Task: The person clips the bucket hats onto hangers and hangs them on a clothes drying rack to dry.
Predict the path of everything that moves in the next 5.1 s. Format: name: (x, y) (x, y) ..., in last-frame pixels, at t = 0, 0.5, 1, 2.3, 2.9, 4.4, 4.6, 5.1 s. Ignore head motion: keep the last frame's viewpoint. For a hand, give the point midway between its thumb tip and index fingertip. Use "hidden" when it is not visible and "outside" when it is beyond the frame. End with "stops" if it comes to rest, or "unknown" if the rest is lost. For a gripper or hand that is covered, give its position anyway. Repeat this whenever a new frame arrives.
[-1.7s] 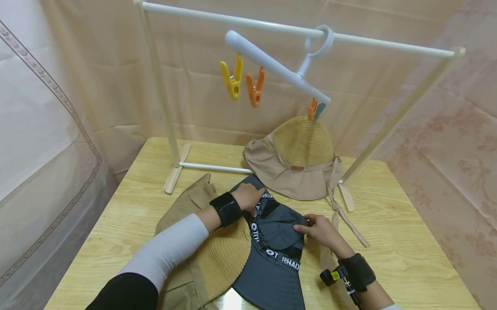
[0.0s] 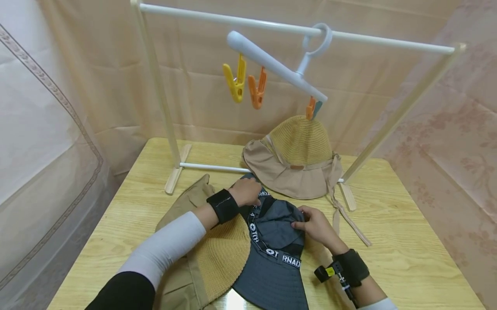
dark gray bucket hat with lettered band: (273, 245) (274, 244) (274, 244) (277, 241) (278, 235) (282, 219) (283, 215) (284, 209)
left hand: (260, 199) (276, 197) (283, 200) (285, 195) (286, 188) (282, 172) (282, 167) (282, 162)
right hand: (293, 221) (291, 216) (291, 215) (292, 208) (295, 203) (300, 189) (301, 183) (300, 175)

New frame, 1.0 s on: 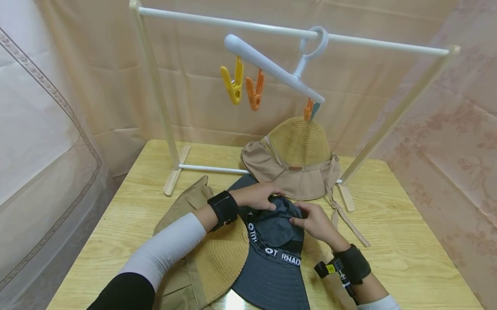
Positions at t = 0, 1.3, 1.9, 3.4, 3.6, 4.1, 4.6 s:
dark gray bucket hat with lettered band: (273, 245) (275, 241) (277, 235) (280, 220) (281, 216) (283, 209) (286, 205)
left hand: (282, 201) (284, 196) (284, 189) (281, 173) (281, 168) (280, 163) (280, 159)
right hand: (289, 216) (291, 209) (293, 204) (298, 190) (299, 184) (298, 176) (300, 171)

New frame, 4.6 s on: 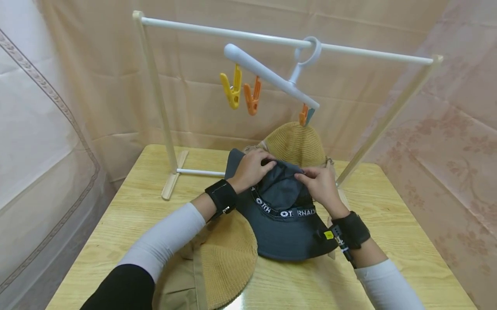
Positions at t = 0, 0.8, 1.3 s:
dark gray bucket hat with lettered band: (283, 207) (285, 197) (283, 193)
left hand: (277, 162) (279, 153) (280, 151)
right hand: (297, 173) (303, 165) (302, 166)

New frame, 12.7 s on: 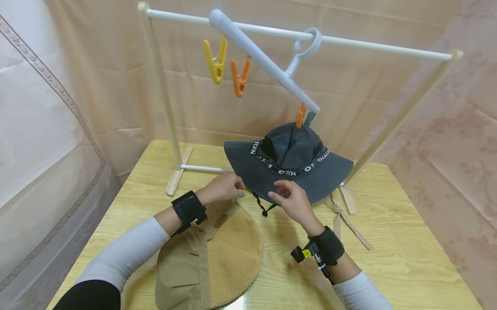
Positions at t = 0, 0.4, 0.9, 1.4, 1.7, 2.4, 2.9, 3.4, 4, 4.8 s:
left hand: (245, 192) (243, 193) (243, 201) (244, 206) (244, 209) (241, 208) (239, 209) (239, 207) (246, 209) (247, 207)
right hand: (273, 189) (269, 194) (256, 212) (253, 218) (251, 223) (250, 232) (257, 233) (258, 229) (256, 228) (252, 224)

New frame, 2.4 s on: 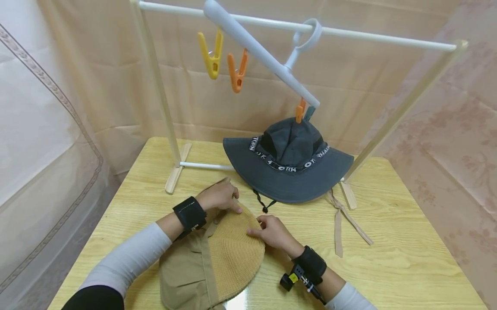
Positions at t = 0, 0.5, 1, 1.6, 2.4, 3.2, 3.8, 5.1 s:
straw-crown bucket hat with khaki brim: (214, 251) (213, 251) (214, 250) (215, 250) (216, 247) (218, 244) (219, 244) (223, 234)
left hand: (241, 206) (239, 206) (239, 205) (246, 207) (247, 204) (242, 198) (240, 196) (234, 183)
right hand: (250, 230) (257, 231) (258, 227) (256, 225) (253, 222) (260, 225) (261, 222) (252, 202)

